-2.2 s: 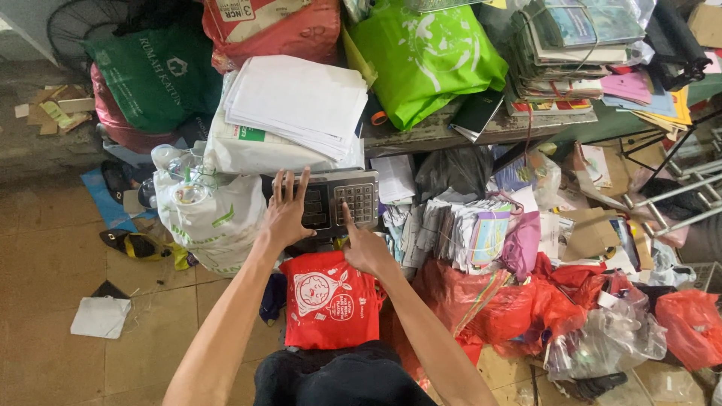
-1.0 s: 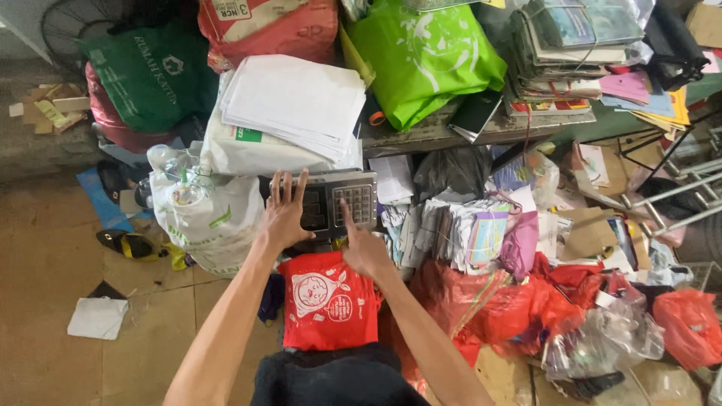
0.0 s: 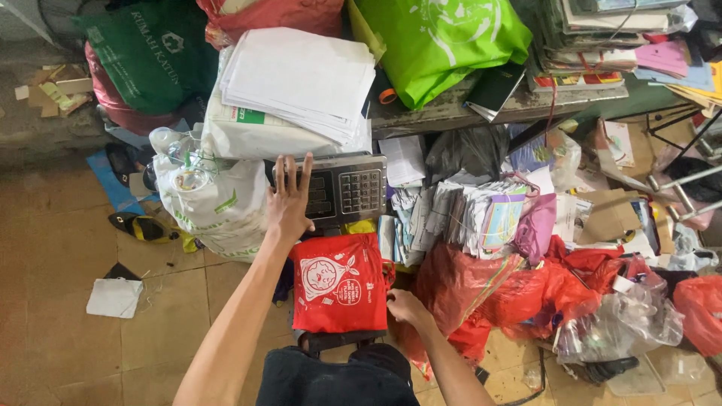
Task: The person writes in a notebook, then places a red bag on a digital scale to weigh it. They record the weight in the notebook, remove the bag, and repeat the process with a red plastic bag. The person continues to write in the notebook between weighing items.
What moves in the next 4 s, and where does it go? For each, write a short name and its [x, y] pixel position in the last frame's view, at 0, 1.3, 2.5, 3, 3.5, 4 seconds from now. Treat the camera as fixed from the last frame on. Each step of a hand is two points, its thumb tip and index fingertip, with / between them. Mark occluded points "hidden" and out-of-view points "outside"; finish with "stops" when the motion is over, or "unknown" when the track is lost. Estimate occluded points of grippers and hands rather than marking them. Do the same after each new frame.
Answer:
left hand: [311, 228]/[307, 156] [315, 177]/[318, 158] [326, 188]/[318, 165] [324, 186]/[319, 164] [323, 184]/[320, 164] [325, 184]/[310, 158]
right hand: [390, 301]/[385, 294] [388, 285]/[384, 281] [381, 277]/[398, 266] [395, 269]/[394, 272] [401, 271]/[398, 276] [382, 292]/[382, 299]

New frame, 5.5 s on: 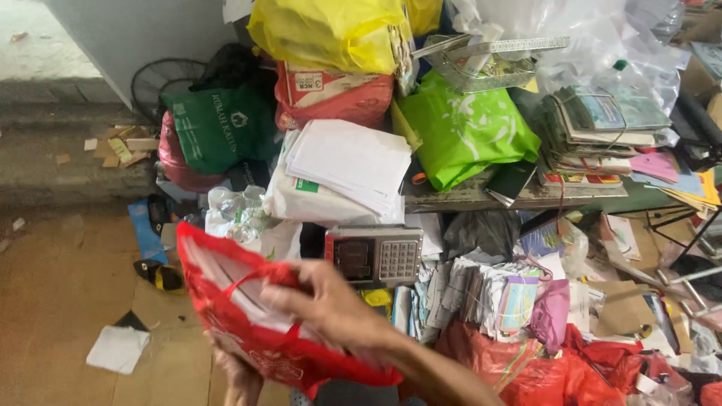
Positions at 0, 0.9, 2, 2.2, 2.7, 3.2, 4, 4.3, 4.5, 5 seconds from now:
red printed tote bag: [282, 321] [330, 152] stops
black hardcover notebook: [510, 182] [510, 182] [510, 182] [510, 182] [510, 182] [510, 182] [510, 182] [510, 182] [510, 182] [497, 175]
left hand: [200, 332]/[229, 306] [309, 159]/[270, 123] [364, 250]/[348, 203] [361, 262]/[346, 217] [352, 249]/[337, 212] [351, 247]/[331, 215] [353, 233]/[333, 213] stops
right hand: [268, 300]/[262, 295] [369, 143]/[392, 127] [427, 369]/[423, 364] [438, 389]/[433, 386] [434, 381]/[428, 376] [418, 328]/[410, 323] [485, 229]/[482, 226] [492, 209]/[494, 207] [481, 204]/[489, 200] [489, 190]/[485, 196]

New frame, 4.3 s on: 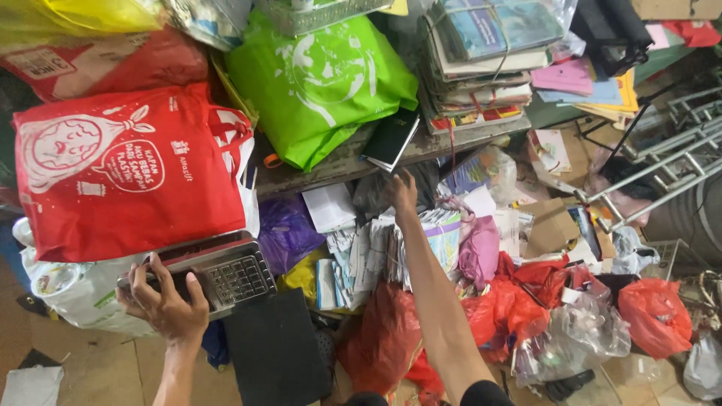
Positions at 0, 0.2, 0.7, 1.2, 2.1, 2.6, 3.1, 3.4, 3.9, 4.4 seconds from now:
black hardcover notebook: [391, 140] [391, 140] [389, 138] [376, 166] outside outside outside outside outside outside
blue pencil: hidden hidden hidden hidden [259, 352] [264, 366] outside outside outside outside
left hand: [190, 276]/[156, 257] [191, 272]/[155, 254] [192, 277]/[157, 258] [204, 269]/[181, 252] [204, 399]/[243, 347] outside/[256, 384] outside outside outside outside
right hand: [395, 176]/[401, 171] [383, 174]/[394, 164] [391, 153]/[392, 158] [392, 177]/[391, 188] outside/[301, 403] outside outside outside outside outside

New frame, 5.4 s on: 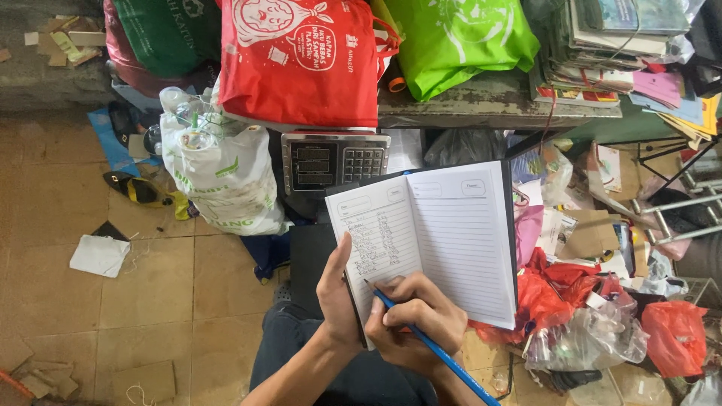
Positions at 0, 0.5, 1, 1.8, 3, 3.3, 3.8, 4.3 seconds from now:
right hand: [376, 301]/[393, 315] [373, 307]/[392, 324] [369, 310]/[387, 326] [368, 309]/[389, 330] [369, 306]/[388, 324] [369, 307]/[389, 328] [372, 305]/[389, 326] [381, 310]/[401, 328]

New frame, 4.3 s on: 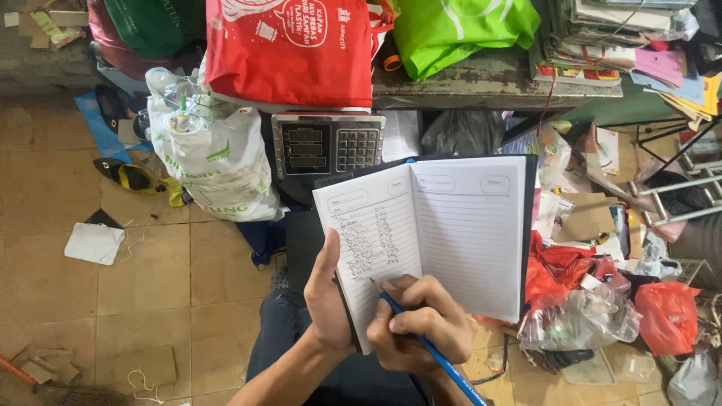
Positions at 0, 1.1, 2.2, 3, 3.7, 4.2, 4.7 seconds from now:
blue pencil: [433, 348] [432, 353] [433, 353] [433, 350] [491, 339] [467, 344] [496, 353]
right hand: [378, 302]/[398, 321] [377, 304]/[396, 322] [380, 301]/[398, 323] [380, 296]/[399, 318] [423, 289]/[440, 297] [418, 291]/[423, 298] [422, 289]/[438, 303]

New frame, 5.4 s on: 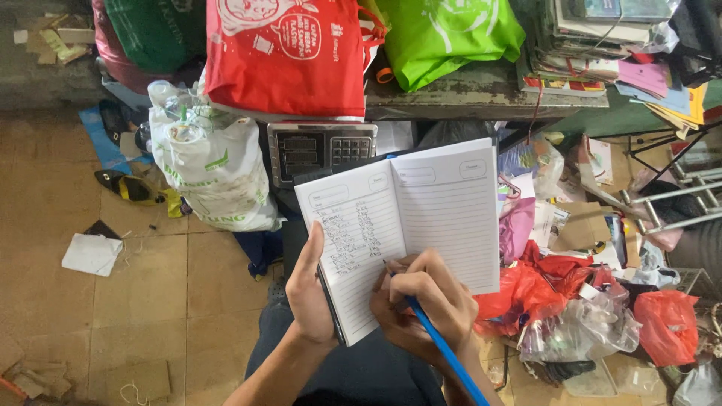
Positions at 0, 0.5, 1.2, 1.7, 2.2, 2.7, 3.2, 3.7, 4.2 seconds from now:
black hardcover notebook: [403, 235] [403, 228] [403, 223] [400, 224] [399, 226] [395, 224] [389, 223] stops
blue pencil: [439, 338] [447, 327] [437, 321] [434, 325] [436, 326] [433, 324] stops
left hand: [311, 224]/[363, 211] [315, 217]/[365, 210] [311, 218]/[361, 211] [309, 222]/[358, 216] [309, 234]/[348, 221] [307, 218]/[357, 204] [298, 214]/[354, 202] [301, 221]/[357, 211] [299, 221]/[350, 206]
right hand: [383, 275]/[397, 290] [378, 266]/[394, 286] [374, 260]/[393, 284] [372, 263]/[390, 285] [372, 262]/[391, 288] [373, 257]/[392, 285] stops

